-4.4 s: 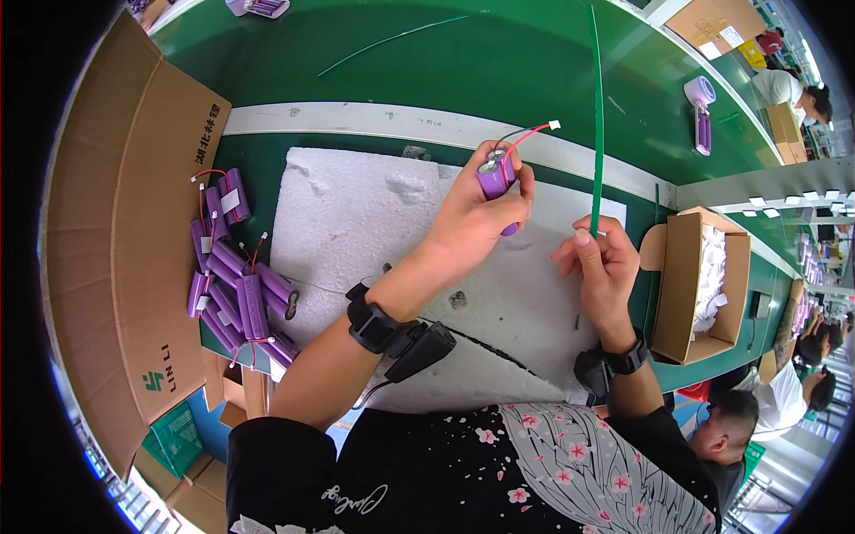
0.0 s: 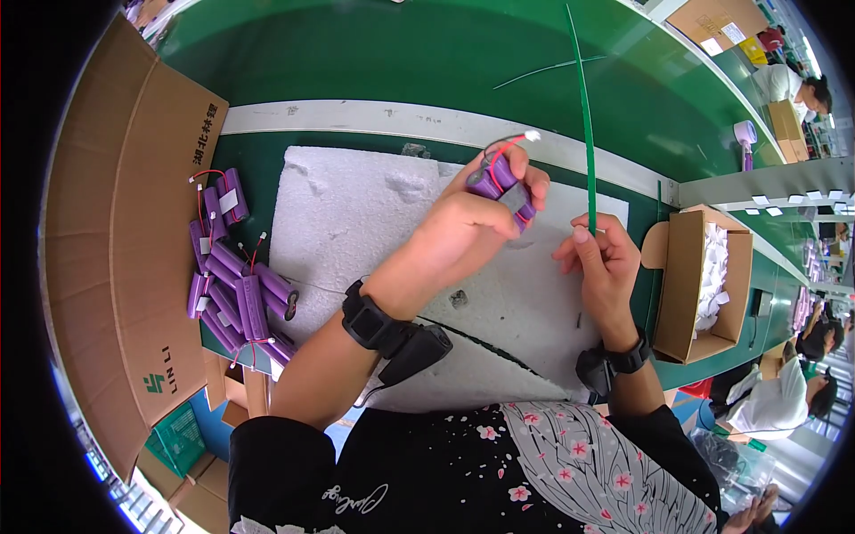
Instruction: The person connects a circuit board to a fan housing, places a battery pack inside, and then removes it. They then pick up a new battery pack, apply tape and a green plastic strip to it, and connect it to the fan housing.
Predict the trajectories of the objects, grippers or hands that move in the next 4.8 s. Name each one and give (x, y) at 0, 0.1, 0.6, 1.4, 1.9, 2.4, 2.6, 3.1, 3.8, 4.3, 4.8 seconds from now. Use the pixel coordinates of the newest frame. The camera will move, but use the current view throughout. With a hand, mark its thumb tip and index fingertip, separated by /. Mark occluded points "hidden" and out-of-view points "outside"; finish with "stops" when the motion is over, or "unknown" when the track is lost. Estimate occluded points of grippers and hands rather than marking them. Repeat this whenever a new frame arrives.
purple battery pack with wires: (502, 194) (496, 182) (518, 181) (514, 174) (515, 174) (520, 176) (520, 176) (515, 180) (515, 186) (515, 189) (507, 177)
long green plastic strip: (588, 123) (588, 123) (530, 143) (504, 165) (489, 178) (491, 178) (491, 180) (492, 175) (490, 181) (485, 194) (494, 170)
left hand: (514, 230)/(519, 168) (511, 216)/(511, 156) (547, 205)/(532, 138) (541, 207)/(518, 133) (545, 213)/(519, 139) (551, 218)/(524, 143) (554, 221)/(524, 149) (558, 222)/(526, 156) (564, 221)/(530, 164) (566, 221)/(533, 175) (565, 222)/(517, 148)

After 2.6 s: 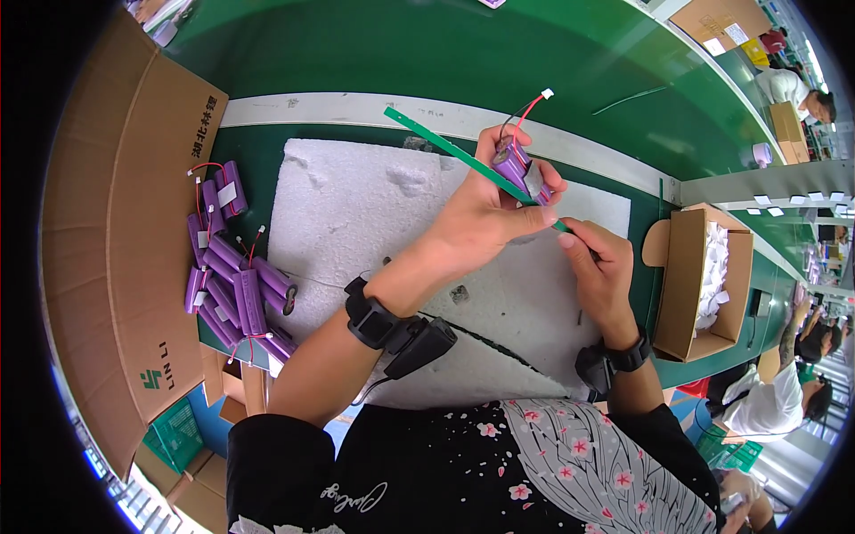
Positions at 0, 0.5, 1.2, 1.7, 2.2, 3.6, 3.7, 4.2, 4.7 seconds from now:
long green plastic strip: (492, 175) (493, 170) (490, 176) (485, 189) (495, 165) (506, 176) (506, 179) stops
left hand: (555, 217)/(526, 144) (560, 218)/(528, 150) (566, 217)/(531, 159) (567, 217)/(534, 170) (566, 218)/(519, 143) (571, 222)/(541, 159) (576, 224)/(543, 161) (578, 222)/(543, 161) (573, 218)/(542, 163)

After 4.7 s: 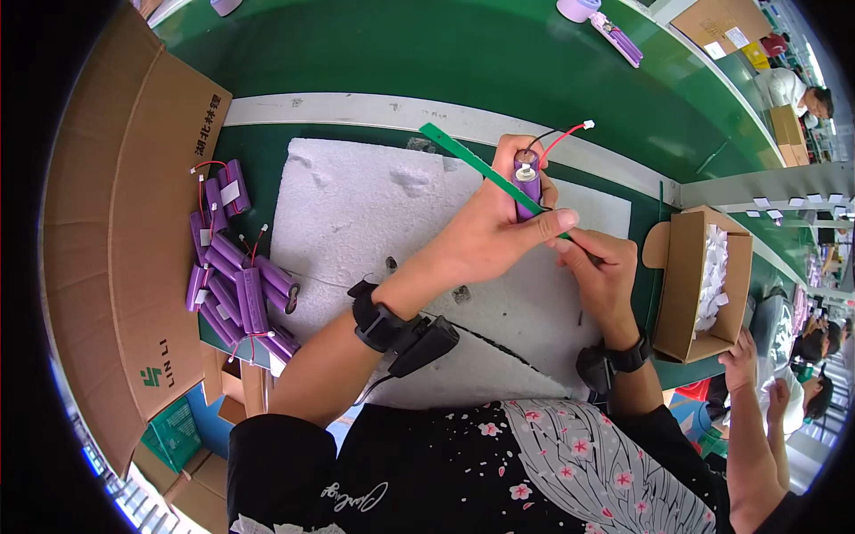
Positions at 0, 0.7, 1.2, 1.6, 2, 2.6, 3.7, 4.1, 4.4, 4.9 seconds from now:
long green plastic strip: (509, 186) (508, 191) (513, 203) (515, 207) (515, 210) hidden (518, 188) (500, 183) (513, 171) (512, 171)
left hand: (574, 219)/(544, 165) (577, 217)/(545, 166) (576, 220)/(550, 175) (576, 222)/(553, 180) (577, 223)/(555, 184) (578, 218)/(555, 185) (571, 222)/(536, 149) (565, 223)/(539, 145) stops

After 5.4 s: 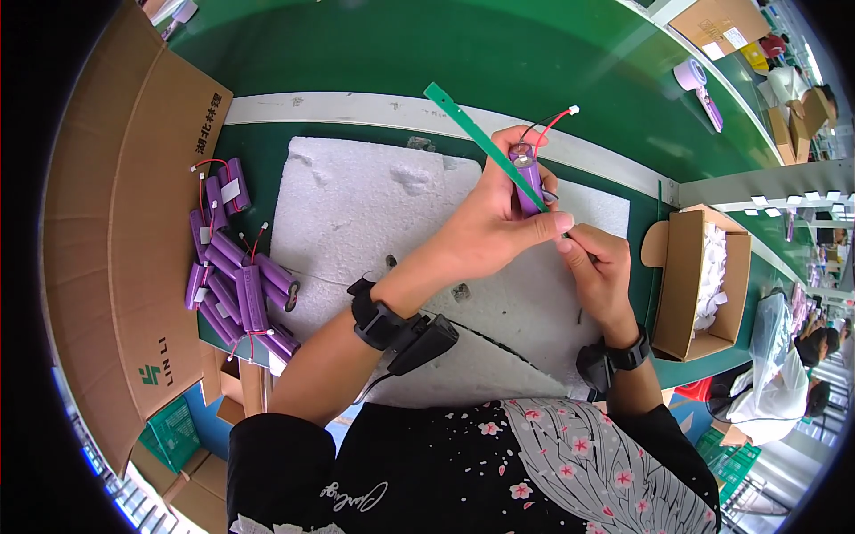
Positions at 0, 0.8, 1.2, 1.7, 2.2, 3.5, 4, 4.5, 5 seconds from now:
purple battery pack with wires: (528, 180) (534, 197) (534, 197) (493, 167) (536, 151) (448, 124) (572, 228) (570, 257) (559, 293)
long green plastic strip: (510, 170) (512, 211) (516, 218) (637, 127) (643, 194) hidden (635, 202) stops
lilac handheld fan housing: hidden hidden hidden outside outside (555, 231) (542, 280) (546, 243) (551, 244)
left hand: (565, 222)/(540, 141) (574, 230)/(557, 176) (576, 226)/(557, 178) (541, 182)/(509, 151) (568, 168)/(539, 139) (480, 109)/(443, 99) (575, 252)/(602, 189) (503, 270)/(511, 244) (505, 280)/(519, 258)
right hand: (556, 243)/(551, 230) (555, 243)/(554, 232) (559, 241)/(560, 231) (620, 211)/(605, 209) (667, 259)/(664, 268) (607, 228)/(598, 224) (571, 232)/(567, 204) (540, 263)/(562, 248) (533, 278)/(537, 264)

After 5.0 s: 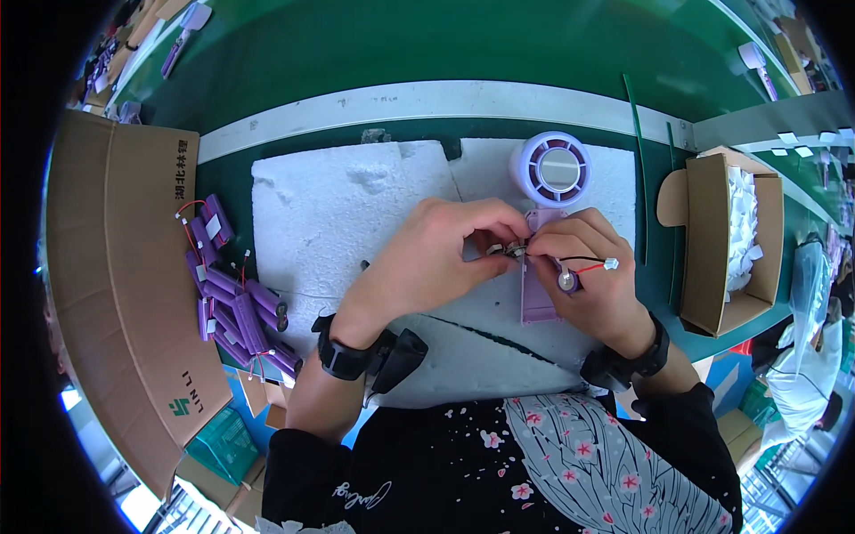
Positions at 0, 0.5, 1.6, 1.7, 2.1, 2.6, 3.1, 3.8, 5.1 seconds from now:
purple battery pack with wires: (566, 276) (568, 281) (591, 288) (588, 290) (594, 284) (606, 275) (598, 277) hidden (594, 252)
small green circuit board: (514, 250) (516, 262) (514, 248) (514, 248) (510, 243) (514, 241) (517, 243) (539, 241) (547, 230)
left hand: (506, 268)/(516, 242) (505, 276)/(534, 253) (521, 276)/(534, 254) (524, 275)/(535, 251) (526, 263)/(527, 247) (508, 271)/(532, 237) (507, 269)/(534, 233) (511, 257)/(547, 229) (523, 257)/(544, 222)
right hand: (537, 261)/(535, 248) (543, 267)/(544, 253) (557, 278)/(565, 267) (554, 283)/(558, 272) (554, 277)/(554, 266) (562, 262)/(560, 251) (554, 267)/(558, 256) (558, 266)/(563, 258) (548, 244)/(560, 215)

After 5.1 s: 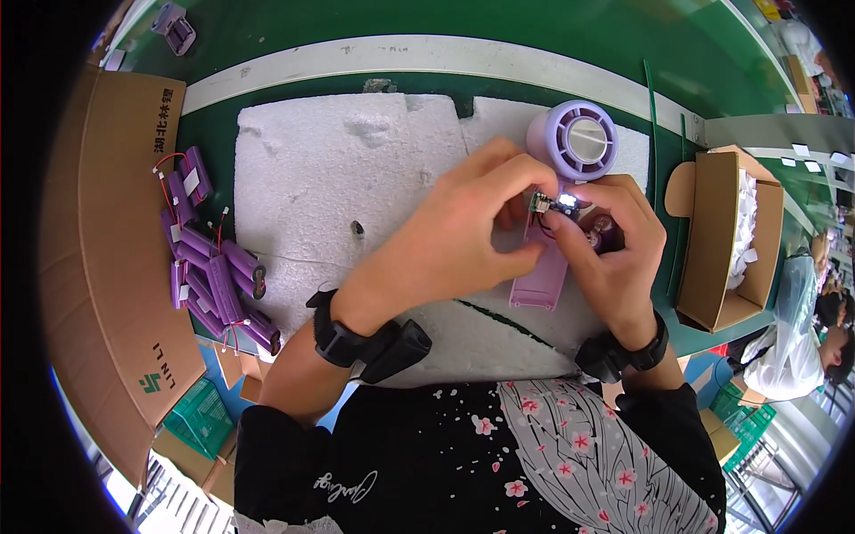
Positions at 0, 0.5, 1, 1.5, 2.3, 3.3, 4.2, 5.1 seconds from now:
purple battery pack with wires: (601, 232) (606, 249) (604, 248) (606, 238) (602, 262) (532, 260) (537, 251) (535, 241)
lilac handheld fan housing: (557, 207) (557, 207) (557, 207) (555, 208) (532, 178) (536, 182) (535, 180) (540, 177)
small green circuit board: (554, 204) (557, 217) (554, 215) (560, 216) (535, 192) (546, 198) (548, 193) (540, 191)
left hand: (526, 231)/(553, 196) (526, 236)/(559, 196) (531, 236)/(554, 195) (521, 221)/(566, 205) (503, 207)/(543, 178) (521, 201)/(549, 178) (522, 200)/(549, 177) (517, 227)/(550, 180)
right hand: (553, 220)/(569, 191) (567, 231)/(577, 210) (567, 232)/(575, 212) (559, 243)/(579, 222) (615, 335)/(571, 211) (543, 299)/(543, 243) (550, 292)/(551, 248) (539, 283)/(554, 221)

